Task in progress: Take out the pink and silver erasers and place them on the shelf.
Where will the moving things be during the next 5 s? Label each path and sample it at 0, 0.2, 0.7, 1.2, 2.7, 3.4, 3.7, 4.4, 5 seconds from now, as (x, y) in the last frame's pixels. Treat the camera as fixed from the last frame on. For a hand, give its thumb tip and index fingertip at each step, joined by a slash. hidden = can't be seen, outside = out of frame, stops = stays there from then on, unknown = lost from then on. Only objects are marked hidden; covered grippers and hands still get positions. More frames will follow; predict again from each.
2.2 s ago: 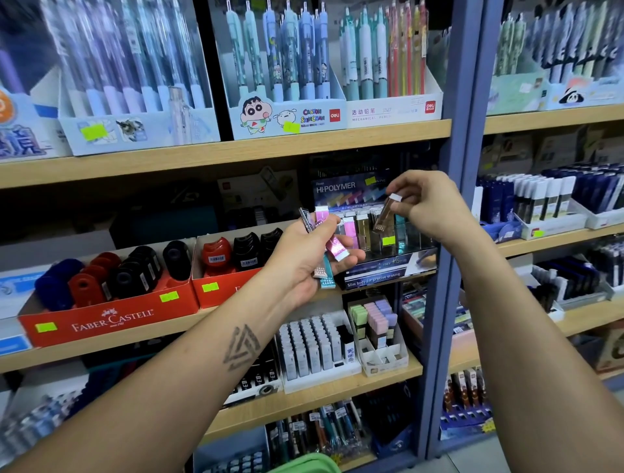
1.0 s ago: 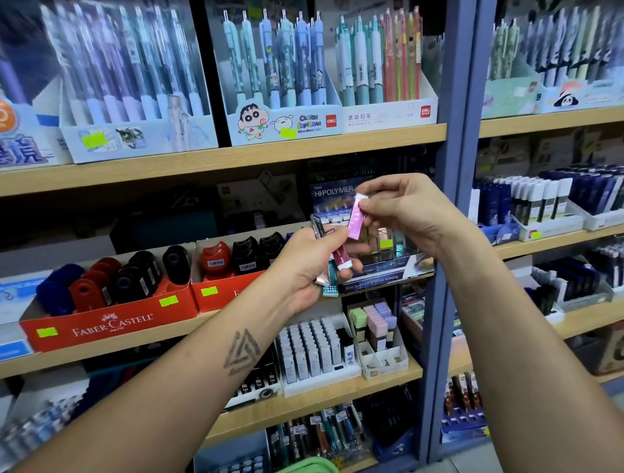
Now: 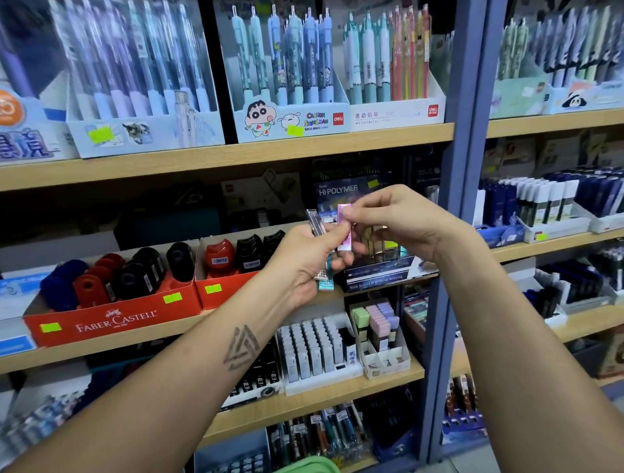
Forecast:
pink metallic eraser: (344, 228) (363, 186) (358, 219) hidden hidden hidden hidden hidden hidden
silver metallic eraser: (315, 222) (314, 219) (323, 237) (342, 226) hidden hidden hidden hidden hidden
rose gold eraser: (321, 272) (318, 267) (314, 256) (318, 259) (325, 241) (350, 221) (372, 201) (378, 224) hidden
teal metallic eraser: (327, 277) (324, 271) (313, 279) (314, 281) (322, 265) (313, 260) (301, 265) (341, 259) (354, 235)
left hand: (350, 225)/(354, 233) (349, 223)/(354, 229) (333, 225)/(352, 231) (345, 220)/(357, 223) (330, 244)/(310, 214) (313, 251)/(316, 214) (303, 245)/(313, 222) (332, 255)/(343, 219) (353, 228)/(351, 184)
right hand: (343, 214)/(346, 229) (361, 181)/(355, 187) (360, 208)/(359, 204) (350, 213)/(349, 208) (331, 210)/(330, 211) (351, 203)/(352, 196) (381, 184)/(382, 177) (380, 220)/(377, 217) (356, 238)/(345, 211)

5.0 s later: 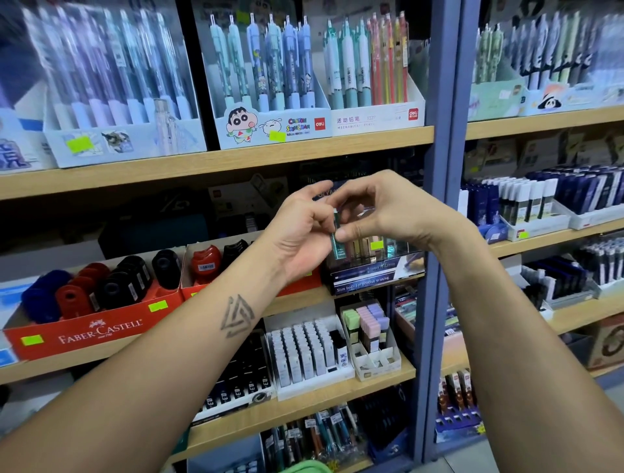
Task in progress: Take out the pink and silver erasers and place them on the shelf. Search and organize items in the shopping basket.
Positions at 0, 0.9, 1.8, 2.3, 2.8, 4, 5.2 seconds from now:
teal metallic eraser: (337, 238) (381, 223) hidden hidden hidden hidden hidden
left hand: (336, 232)/(335, 187) (339, 245)/(366, 230) (253, 317)/(266, 320) outside outside outside outside
right hand: (339, 241)/(328, 214) (385, 208)/(381, 206) (285, 302)/(263, 306) outside outside outside outside

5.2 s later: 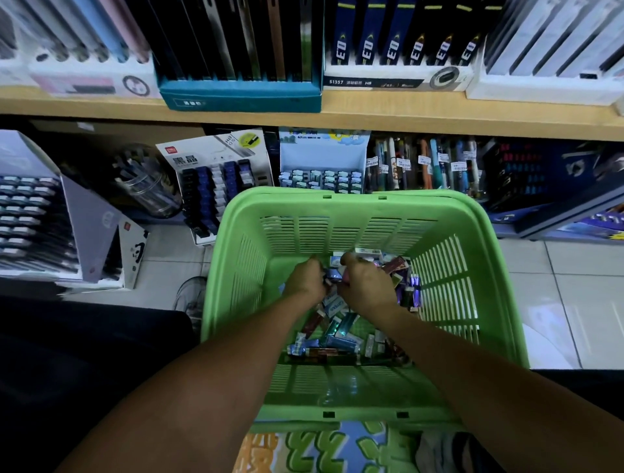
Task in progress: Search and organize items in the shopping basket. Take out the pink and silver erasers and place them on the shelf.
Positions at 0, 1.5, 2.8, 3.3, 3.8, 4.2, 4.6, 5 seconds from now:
pink metallic eraser: hidden hidden (368, 255) (471, 189) hidden hidden hidden hidden
left hand: (328, 284)/(322, 274) (351, 285)/(351, 273) (358, 228)/(375, 247) (473, 185)/(461, 173) unknown
right hand: (342, 282)/(345, 262) (371, 290)/(386, 264) (374, 279)/(356, 237) (477, 220)/(473, 175) unknown

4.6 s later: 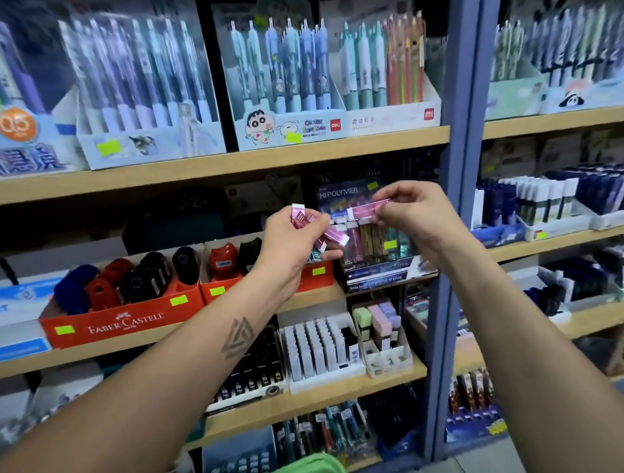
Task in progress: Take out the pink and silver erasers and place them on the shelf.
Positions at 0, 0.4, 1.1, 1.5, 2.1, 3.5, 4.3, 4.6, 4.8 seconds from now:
pink metallic eraser: (368, 210) (378, 200) (358, 222) (354, 233) hidden hidden hidden hidden hidden
pink metallic eraser: (333, 235) (337, 239) (338, 235) (342, 240) (361, 216) hidden hidden hidden hidden
pink metallic eraser: (298, 217) (301, 222) (302, 218) (307, 220) (320, 234) (342, 244) (361, 213) (368, 221) (362, 224)
teal metallic eraser: (315, 256) (318, 260) (320, 255) (319, 261) (321, 257) (329, 262) (320, 256) (323, 259) (324, 261)
left hand: (327, 220)/(323, 222) (329, 223)/(325, 225) (332, 219)/(327, 220) (335, 224)/(331, 224) (341, 213)/(337, 223) (342, 234)/(352, 234) (331, 224)/(337, 226) (327, 235)/(338, 231) (333, 237)/(340, 235)
right hand: (377, 214)/(375, 204) (385, 206)/(369, 198) (367, 225)/(356, 204) (356, 226)/(351, 216) (369, 216)/(367, 206) (345, 227)/(346, 221) (371, 211)/(362, 205) (370, 212)/(366, 200) (361, 215)/(360, 204)

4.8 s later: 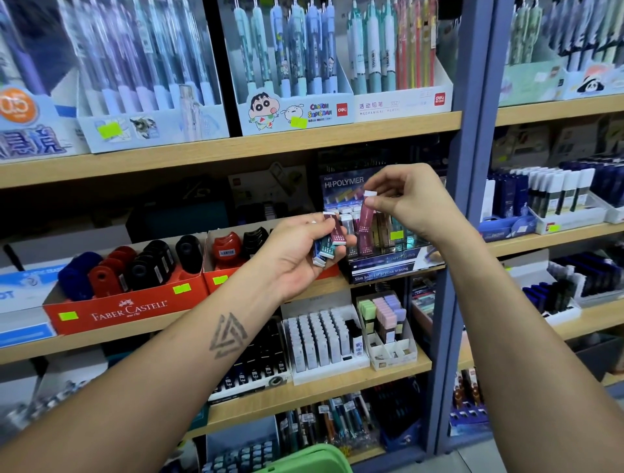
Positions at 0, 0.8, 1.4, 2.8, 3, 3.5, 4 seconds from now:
pink metallic eraser: (336, 230) (351, 228) (383, 209) (337, 205) (339, 207) hidden hidden
teal metallic eraser: (327, 249) (335, 252) (365, 246) (307, 201) (306, 204) (317, 210) (364, 200)
blue metallic eraser: (319, 257) (326, 260) (352, 257) (294, 218) (293, 222) (300, 230) (336, 201)
left hand: (336, 224)/(344, 223) (353, 228)/(357, 221) (368, 241)/(379, 225) (309, 203)/(300, 196) (311, 209)/(303, 197) (321, 217)/(316, 203) (351, 198)/(348, 197)
right hand: (366, 203)/(365, 191) (350, 203)/(347, 204) (388, 199)/(387, 191) (341, 194)/(337, 191) (344, 200)/(338, 196) (336, 196)/(326, 198) (371, 184)/(370, 182)

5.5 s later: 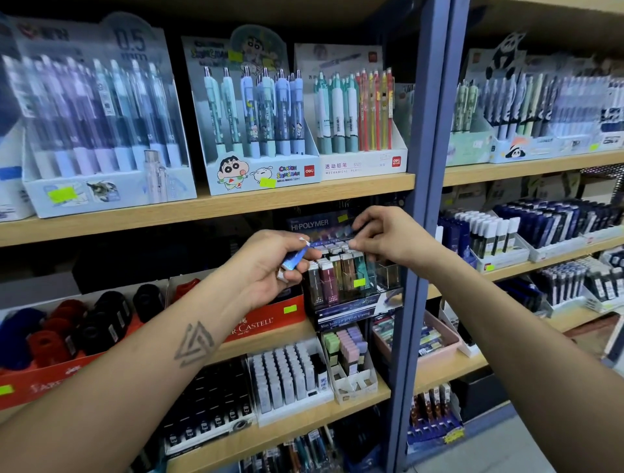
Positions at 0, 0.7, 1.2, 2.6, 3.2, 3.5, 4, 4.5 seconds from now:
brown metallic eraser: (341, 246) (356, 253) (349, 264) hidden hidden hidden hidden hidden
blue metallic eraser: (294, 257) (307, 259) (308, 259) (374, 258) (372, 267) (372, 274) (372, 274) hidden
rose gold eraser: (283, 273) (294, 273) (295, 276) (309, 257) (314, 266) (338, 240) (360, 249) (350, 264)
left hand: (304, 250)/(307, 243) (305, 261)/(317, 250) (310, 273)/(318, 250) (318, 250)/(329, 238) (322, 281)/(332, 251) (315, 249)/(310, 236) (313, 261)/(320, 254) (307, 274)/(326, 254)
right hand: (351, 244)/(354, 235) (361, 246)/(350, 246) (353, 262)/(345, 251) (376, 247)/(370, 246) (318, 251)/(322, 251) (327, 232)/(323, 231) (363, 244)/(355, 239) (353, 269)/(347, 254)

